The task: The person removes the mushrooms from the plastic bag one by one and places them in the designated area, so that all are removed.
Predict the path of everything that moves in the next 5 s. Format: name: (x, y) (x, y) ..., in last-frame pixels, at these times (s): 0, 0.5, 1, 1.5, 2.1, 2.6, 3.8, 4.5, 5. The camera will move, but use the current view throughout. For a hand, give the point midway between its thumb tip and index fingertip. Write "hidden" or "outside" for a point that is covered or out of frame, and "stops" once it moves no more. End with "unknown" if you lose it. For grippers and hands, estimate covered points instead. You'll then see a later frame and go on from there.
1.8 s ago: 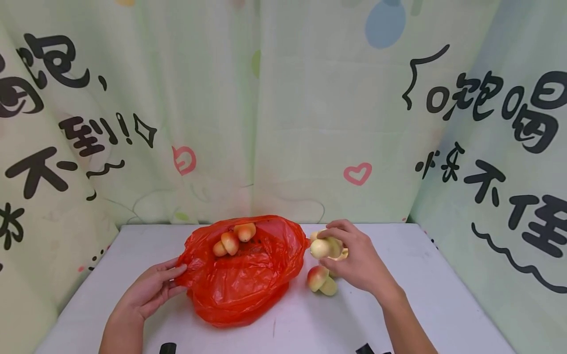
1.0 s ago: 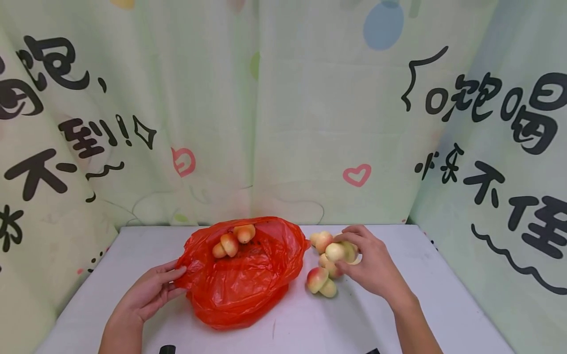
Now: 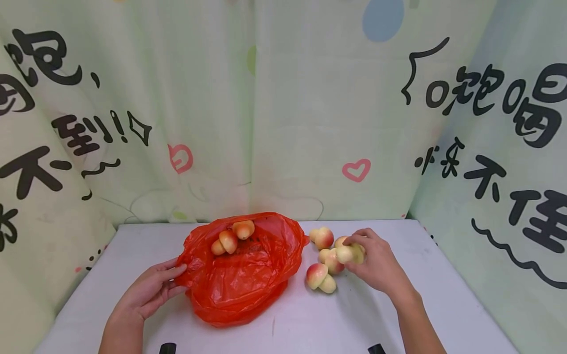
red-capped toy mushroom: (351, 254) (357, 263) (355, 270) (353, 276) (347, 280) (346, 280) (343, 275) stops
right hand: (351, 253) (355, 265) (355, 272) (355, 275) (353, 277) (350, 273) (350, 260) (339, 243) (322, 234)

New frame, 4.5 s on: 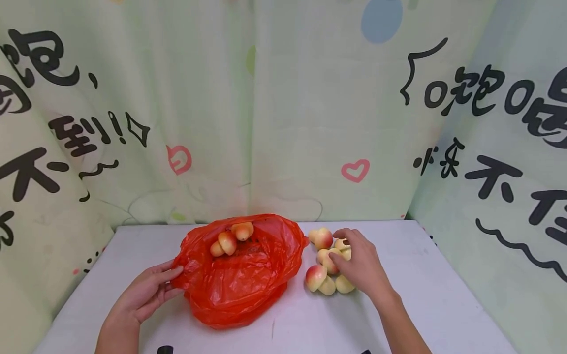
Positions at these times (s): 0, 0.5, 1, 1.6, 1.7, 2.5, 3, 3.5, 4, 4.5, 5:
right hand: (338, 244) (322, 235) (303, 229) (283, 227) (277, 228) (254, 234) (241, 236) (231, 244) (227, 244) (226, 249) (224, 252)

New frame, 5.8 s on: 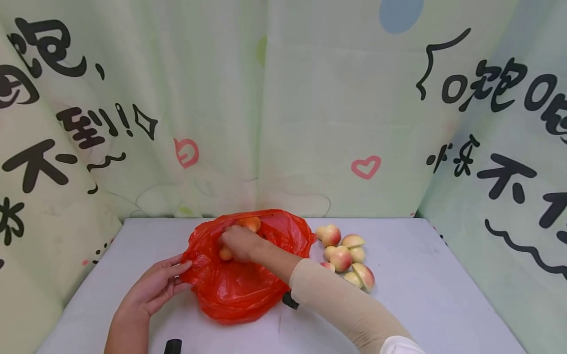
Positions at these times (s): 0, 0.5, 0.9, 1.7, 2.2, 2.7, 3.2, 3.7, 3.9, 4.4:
red-capped toy mushroom: (227, 253) (226, 252) (229, 253) (233, 253) (238, 252) (246, 249) (255, 248) (264, 253) (267, 256) (283, 261)
right hand: (232, 250) (233, 250) (235, 252) (240, 251) (246, 250) (253, 250) (259, 249) (269, 252) (272, 255) (284, 260)

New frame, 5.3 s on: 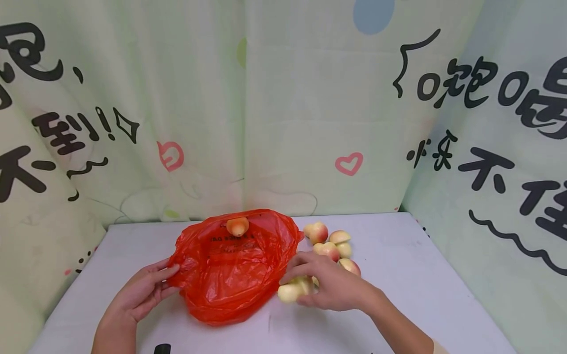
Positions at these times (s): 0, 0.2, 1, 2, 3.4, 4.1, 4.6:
red-capped toy mushroom: (295, 289) (299, 293) (303, 297) (303, 303) stops
right hand: (296, 289) (299, 294) (303, 297) (305, 300) (296, 278) (284, 255) (273, 246)

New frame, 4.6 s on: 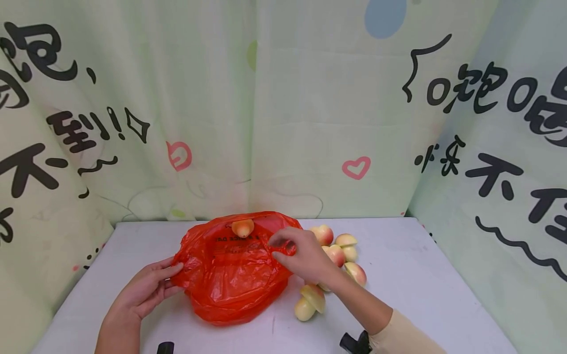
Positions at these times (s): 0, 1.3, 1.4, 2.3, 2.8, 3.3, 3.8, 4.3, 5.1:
right hand: (278, 248) (255, 230) (253, 230) (246, 232) (244, 229) (244, 224) (247, 226) (249, 227) (250, 233)

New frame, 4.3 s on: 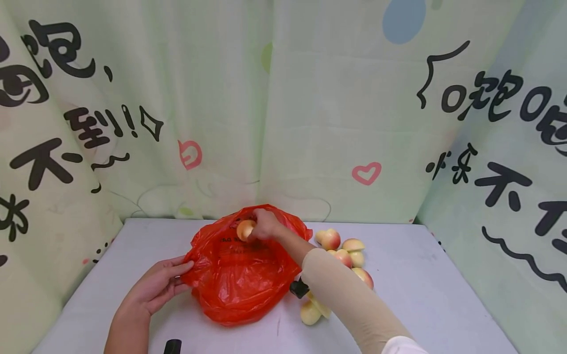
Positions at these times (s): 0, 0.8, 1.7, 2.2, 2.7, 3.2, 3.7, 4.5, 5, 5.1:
red-capped toy mushroom: (246, 230) (249, 237) (256, 247) (261, 250) (271, 257) (286, 261) (302, 269) (331, 285) (346, 298) (346, 300)
right hand: (256, 227) (257, 233) (264, 244) (270, 247) (281, 253) (299, 258) (314, 265) (344, 282) (357, 297) (358, 299)

